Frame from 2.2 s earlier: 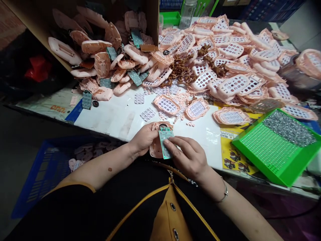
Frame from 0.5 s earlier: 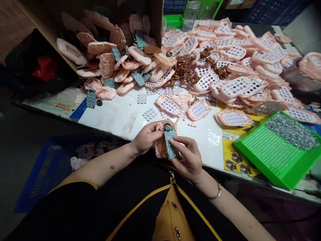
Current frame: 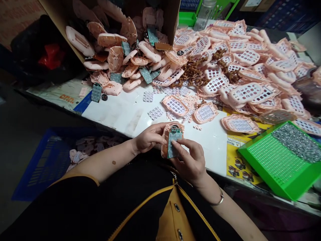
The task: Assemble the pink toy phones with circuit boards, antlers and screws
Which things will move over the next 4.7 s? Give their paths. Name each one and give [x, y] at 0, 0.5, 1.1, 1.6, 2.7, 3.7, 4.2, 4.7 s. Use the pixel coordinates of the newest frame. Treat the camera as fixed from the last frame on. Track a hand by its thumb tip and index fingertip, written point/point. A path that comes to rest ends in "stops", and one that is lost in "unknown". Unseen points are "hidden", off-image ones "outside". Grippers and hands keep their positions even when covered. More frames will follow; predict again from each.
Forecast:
pink toy phone shell: [170, 140] [166, 142] [167, 141] [168, 140] [170, 140] [179, 141] [248, 171] [246, 168]
green circuit board with speaker: [175, 143] [169, 144] [168, 144] [170, 142] [171, 140] [179, 141] [248, 172] [247, 169]
left hand: [171, 144]/[180, 128] [176, 137]/[179, 134] [178, 138]/[181, 132] [179, 140]/[181, 130] [179, 138]/[179, 129] [189, 140]/[190, 132] [267, 178]/[258, 168] [268, 175]/[252, 163]
right hand: [171, 152]/[174, 140] [161, 158]/[174, 135] [163, 151]/[176, 130] [164, 150]/[174, 127] [174, 147]/[175, 127] [194, 155]/[199, 131] outside unknown

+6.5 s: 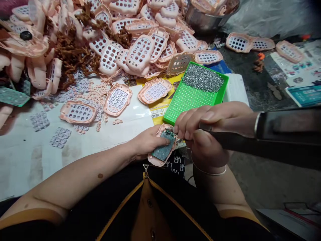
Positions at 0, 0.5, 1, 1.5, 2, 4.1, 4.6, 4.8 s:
pink toy phone shell: [162, 145] [164, 145] [164, 145] [164, 145] [149, 139] [146, 136] [137, 132] [135, 131]
green circuit board with speaker: [164, 146] [164, 145] [165, 145] [165, 146] [149, 138] [146, 136] [137, 131] [135, 130]
dark electric screwdriver: hidden [289, 138] [299, 117] [275, 148] [240, 191] [248, 179] hidden [253, 145]
left hand: [177, 144]/[176, 134] [174, 145]/[174, 136] [176, 144]/[174, 136] [175, 144]/[172, 134] [157, 136]/[155, 125] [148, 132]/[153, 125] [138, 141]/[148, 129] [135, 142]/[145, 128]

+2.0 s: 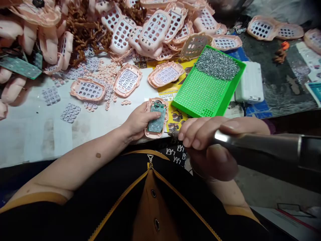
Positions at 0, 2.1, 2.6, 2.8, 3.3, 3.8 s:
pink toy phone shell: [156, 118] [154, 115] [145, 111] [143, 110] [141, 111] [140, 110]
green circuit board with speaker: [157, 118] [154, 115] [145, 110] [143, 109] [141, 110] [140, 109]
dark electric screwdriver: [256, 151] [270, 140] hidden hidden hidden hidden
left hand: [165, 116]/[164, 107] [157, 111]/[162, 105] [146, 120]/[156, 109] [143, 120]/[153, 109] [144, 118]/[152, 110] [142, 120]/[152, 112]
right hand: [210, 152]/[229, 139] [188, 140]/[184, 130] unknown

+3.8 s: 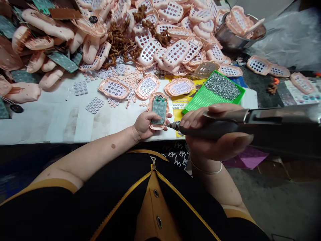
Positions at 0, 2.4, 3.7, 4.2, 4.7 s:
pink toy phone shell: [159, 111] [161, 111] [164, 110] stops
green circuit board with speaker: [159, 110] [161, 109] [164, 109] stops
dark electric screwdriver: [253, 129] [263, 115] [280, 99] [274, 91] [272, 90]
left hand: [160, 119]/[168, 114] [166, 116]/[168, 110] [170, 117]/[169, 107] stops
right hand: [242, 141]/[213, 113] [280, 115]/[234, 94] [257, 99]/[217, 96] [253, 80]/[214, 86] [236, 86]/[207, 86]

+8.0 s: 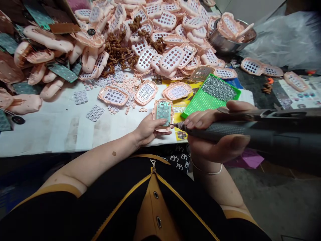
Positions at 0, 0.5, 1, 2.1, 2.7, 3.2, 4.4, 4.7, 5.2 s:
pink toy phone shell: [162, 116] [163, 116] [165, 116] [165, 116] [166, 119] [165, 119] [114, 118] [112, 118] [113, 122]
green circuit board with speaker: [162, 114] [163, 114] [165, 114] [165, 114] [167, 117] [166, 117] [114, 118] [112, 118] [113, 123]
dark electric screwdriver: [258, 133] [259, 132] [259, 123] [256, 123] [256, 121] [256, 120] [233, 124] [228, 125] [228, 125]
left hand: [169, 121]/[169, 115] [169, 121]/[168, 114] [172, 122]/[168, 109] [172, 122]/[165, 105] [174, 126]/[172, 116] [171, 125]/[170, 117] [118, 114]/[124, 110] [116, 114]/[120, 109] [119, 119]/[123, 112]
right hand: [234, 138]/[232, 107] [231, 138]/[227, 109] [224, 128]/[219, 103] [213, 127]/[207, 101] unknown

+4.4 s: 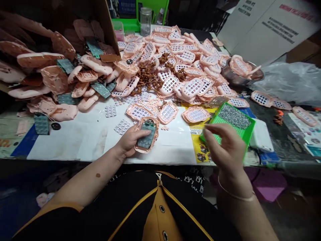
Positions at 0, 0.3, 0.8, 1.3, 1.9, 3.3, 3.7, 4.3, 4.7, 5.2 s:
pink toy phone shell: [146, 135] [143, 134] [143, 138] [142, 140] [119, 114] [131, 129] [132, 123] [142, 131] [140, 142] [151, 150]
green circuit board with speaker: [146, 135] [143, 134] [143, 138] [143, 141] hidden [132, 129] [134, 125] [138, 135] [140, 143] [152, 151]
brown plastic antler: hidden hidden hidden hidden hidden hidden [166, 102] [176, 116] [174, 129] [171, 136]
left hand: [153, 132]/[154, 127] [149, 131]/[149, 126] [150, 136]/[152, 129] [150, 138]/[151, 133] [122, 123]/[123, 109] [137, 126]/[136, 121] [135, 128]/[136, 118] [141, 140]/[146, 132] [148, 139]/[147, 130] [160, 149]/[160, 140]

